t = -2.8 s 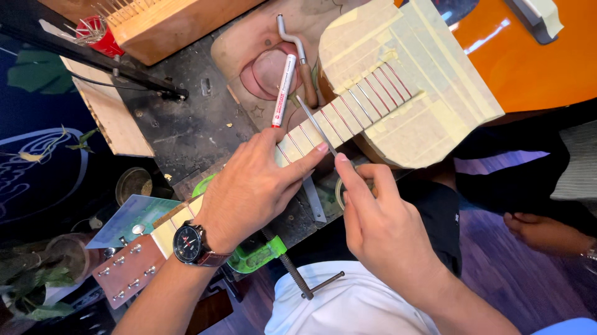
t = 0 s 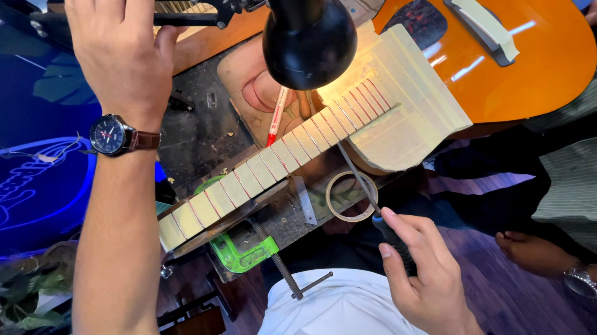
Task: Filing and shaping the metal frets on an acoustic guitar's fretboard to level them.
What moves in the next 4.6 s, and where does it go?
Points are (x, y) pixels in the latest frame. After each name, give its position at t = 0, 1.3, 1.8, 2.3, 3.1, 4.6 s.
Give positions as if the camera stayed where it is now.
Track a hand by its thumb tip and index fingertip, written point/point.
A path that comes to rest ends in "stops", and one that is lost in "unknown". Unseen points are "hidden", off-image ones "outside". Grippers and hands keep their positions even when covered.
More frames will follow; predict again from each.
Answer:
metal file with black and blue handle: (377, 210) (377, 210) (373, 209) (371, 206) (346, 200) (349, 204)
black swing-arm desk lamp: (205, 19) hidden hidden hidden (58, 78) (58, 78)
right hand: (387, 247)/(389, 213) (387, 246)/(389, 213) (384, 245)/(385, 211) (381, 240)/(383, 206) (361, 240)/(353, 204) (371, 244)/(353, 203)

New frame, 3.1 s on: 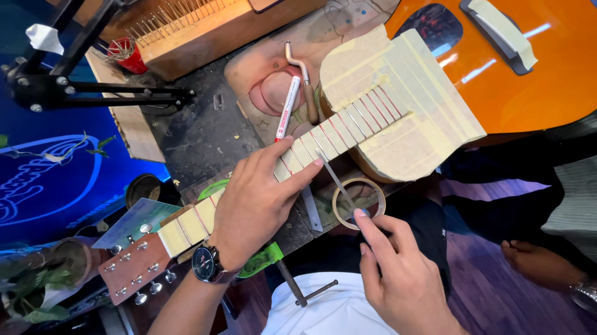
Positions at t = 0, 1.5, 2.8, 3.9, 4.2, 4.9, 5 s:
metal file with black and blue handle: (354, 209) (357, 213) (357, 210) (355, 203) (332, 174) (353, 196) (352, 180)
right hand: (368, 250)/(361, 214) (379, 255)/(362, 213) (377, 239)/(366, 202) (372, 236)/(361, 201) (351, 210)/(343, 173) (377, 224)/(364, 191) (376, 210)/(364, 177)

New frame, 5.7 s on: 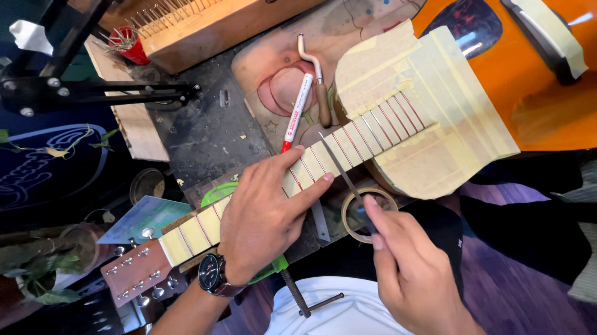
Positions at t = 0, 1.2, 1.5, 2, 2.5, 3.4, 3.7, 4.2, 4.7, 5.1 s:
metal file with black and blue handle: (359, 198) (357, 196) (354, 193) (374, 229) (367, 223) (349, 188) (351, 191) (345, 185) (353, 196) (354, 192)
right hand: (380, 237)/(368, 201) (368, 242)/(367, 204) (366, 243)/(365, 202) (388, 271)/(375, 236) (373, 265)/(371, 230) (364, 223)/(360, 189) (365, 238)/(363, 200) (367, 233)/(352, 194) (373, 245)/(358, 205) (368, 235)/(362, 198)

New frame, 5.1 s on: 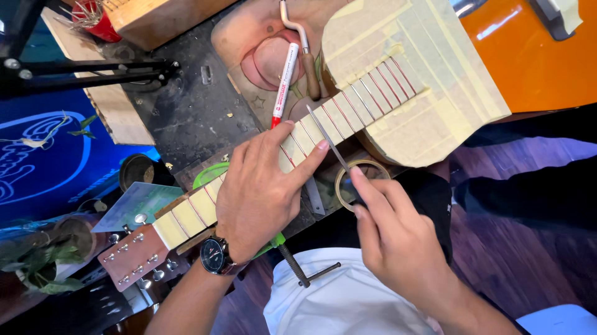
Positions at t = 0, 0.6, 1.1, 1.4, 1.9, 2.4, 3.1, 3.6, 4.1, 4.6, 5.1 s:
metal file with black and blue handle: (346, 168) (358, 188) (346, 170) (387, 162) (376, 188) (358, 189) (350, 174) (355, 183) (363, 198) (364, 181) (359, 176)
left hand: (293, 168)/(327, 145) (293, 169)/(326, 144) (294, 168)/(326, 144) (296, 169)/(334, 135) (315, 165)/(314, 136) (302, 166)/(324, 138) (302, 165)/(322, 139) (301, 165)/(322, 139) (296, 168)/(325, 142) (299, 163)/(323, 146) (306, 162)/(321, 147)
right hand: (362, 210)/(355, 174) (372, 225)/(367, 188) (360, 208)/(356, 172) (394, 202)/(399, 158) (397, 228)/(391, 184) (376, 226)/(367, 190) (372, 211)/(361, 173) (374, 219)/(365, 178) (384, 230)/(375, 188) (384, 217)/(377, 175) (380, 211)/(371, 172)

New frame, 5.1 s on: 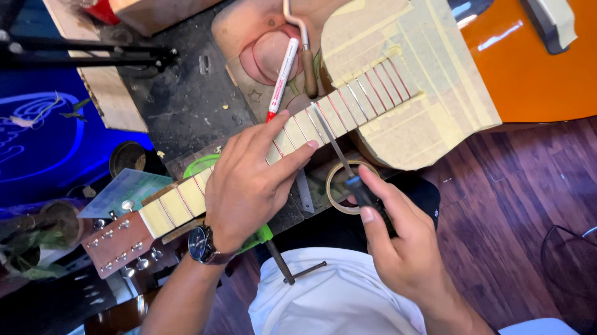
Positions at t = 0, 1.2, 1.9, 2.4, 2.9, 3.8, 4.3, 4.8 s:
metal file with black and blue handle: (351, 175) (348, 196) (351, 195) (375, 192) (359, 183) (410, 224) (378, 222) (384, 239)
roll of masking tape: (353, 187) (353, 187) (353, 187) (353, 187) (353, 187) (353, 187) (355, 190) (341, 209)
left hand: (298, 157)/(314, 143) (287, 155)/(318, 138) (282, 157)/(319, 139) (282, 160)/(322, 133) (279, 164)/(330, 134) (314, 170)/(323, 163) (329, 212)/(327, 189) (319, 227)/(316, 228)
right hand: (369, 211)/(362, 171) (359, 233)/(354, 201) (361, 229)/(358, 195) (383, 227)/(388, 186) (370, 222)/(362, 184) (397, 249)/(430, 208) (362, 219)/(362, 210) (349, 239)/(352, 233)

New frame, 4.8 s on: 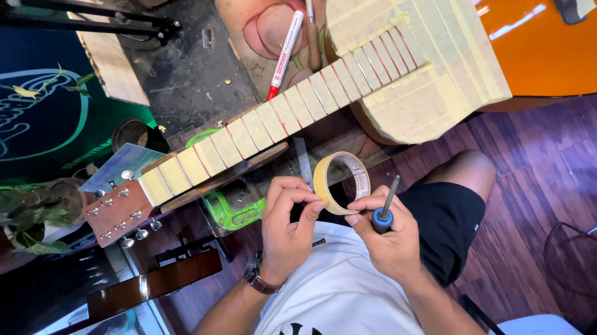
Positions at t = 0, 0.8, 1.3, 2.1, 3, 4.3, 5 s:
metal file with black and blue handle: (384, 212) (323, 139) stops
roll of masking tape: (341, 183) (319, 223) (352, 211) (346, 209) (333, 197) (284, 205) (278, 202)
left hand: (319, 199)/(316, 201) (279, 212)/(282, 210) (313, 206)/(308, 197) (303, 198)/(311, 193) (289, 211)/(289, 199) (252, 218)/(252, 220) (248, 217)/(250, 220)
right hand: (349, 215)/(352, 209) (342, 177)/(339, 148) (372, 222)/(359, 229) (382, 220)/(362, 226) (368, 214)/(349, 219) (379, 205)/(346, 197) (374, 212)/(342, 203)

